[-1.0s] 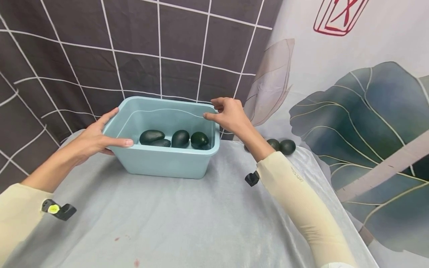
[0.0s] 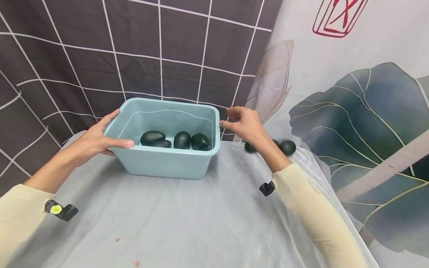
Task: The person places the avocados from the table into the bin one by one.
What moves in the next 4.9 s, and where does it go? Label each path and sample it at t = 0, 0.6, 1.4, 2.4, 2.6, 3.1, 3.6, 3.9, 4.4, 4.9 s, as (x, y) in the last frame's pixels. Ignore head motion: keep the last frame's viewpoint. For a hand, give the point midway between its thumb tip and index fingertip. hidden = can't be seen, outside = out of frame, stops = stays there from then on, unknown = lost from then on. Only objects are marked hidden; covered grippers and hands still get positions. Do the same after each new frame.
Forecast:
right hand: (226, 117) (234, 125) (246, 131) (273, 132) (279, 133) (289, 137) (291, 144) (293, 144) stops

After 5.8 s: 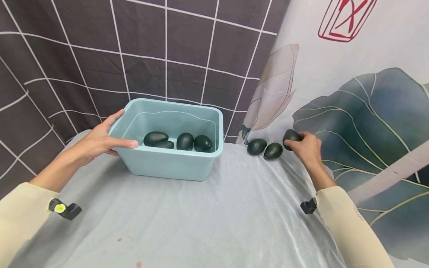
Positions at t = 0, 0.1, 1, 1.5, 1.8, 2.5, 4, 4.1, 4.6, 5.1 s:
dark green avocado: (292, 139) (291, 139) (277, 132) (270, 129) (268, 128) (263, 127) (259, 124) (259, 123) (251, 117) (242, 114)
right hand: (297, 136) (295, 135) (280, 130) (274, 127) (271, 126) (268, 125) (264, 122) (264, 121) (255, 116) (247, 113)

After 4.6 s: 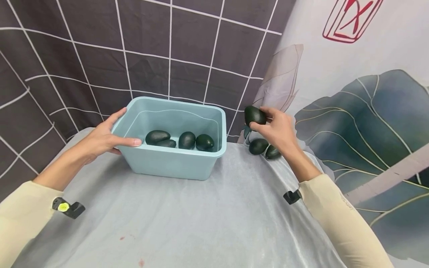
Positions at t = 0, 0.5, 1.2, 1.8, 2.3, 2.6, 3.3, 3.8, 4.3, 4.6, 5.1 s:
dark green avocado: (255, 117) (246, 114) (236, 109) (224, 109) (214, 113) (210, 117) hidden hidden hidden hidden hidden
right hand: (259, 116) (250, 113) (240, 108) (226, 107) (217, 111) (214, 111) (220, 114) (224, 117) (229, 119) (232, 121) (239, 126)

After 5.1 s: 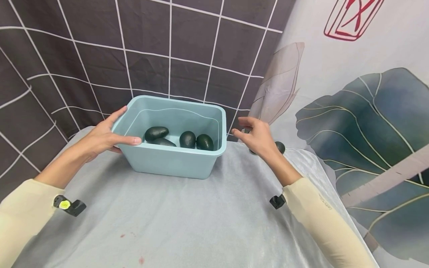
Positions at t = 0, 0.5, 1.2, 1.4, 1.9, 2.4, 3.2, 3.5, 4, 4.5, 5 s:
right hand: (239, 125) (245, 128) (255, 132) (257, 134) (266, 137) (275, 139) (281, 148) (279, 151) (280, 150) stops

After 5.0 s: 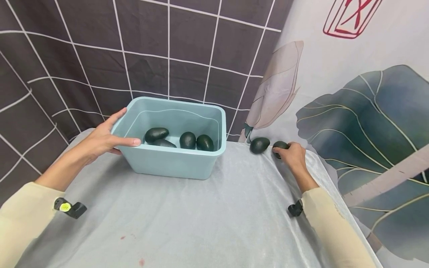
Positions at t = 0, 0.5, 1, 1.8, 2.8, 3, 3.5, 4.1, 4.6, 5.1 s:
dark green avocado: (281, 150) (284, 147) (282, 143) (278, 136) (268, 127) (266, 125) (261, 122) (254, 119) (248, 118) (243, 113)
right hand: (283, 150) (287, 144) (287, 139) (282, 131) (272, 122) (269, 121) (262, 119) (256, 116) (250, 114) (245, 110)

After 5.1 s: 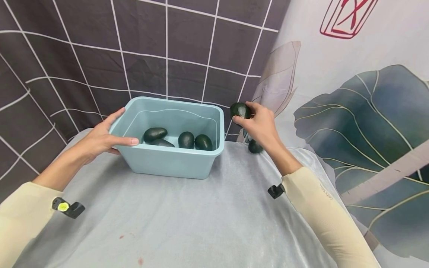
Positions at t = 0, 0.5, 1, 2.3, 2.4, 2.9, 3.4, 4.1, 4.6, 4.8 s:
dark green avocado: (241, 112) (234, 108) (226, 107) (181, 140) stops
right hand: (243, 110) (237, 106) (228, 104) (210, 107) (211, 108) (216, 110) (224, 114) (235, 120) (244, 124) (247, 126)

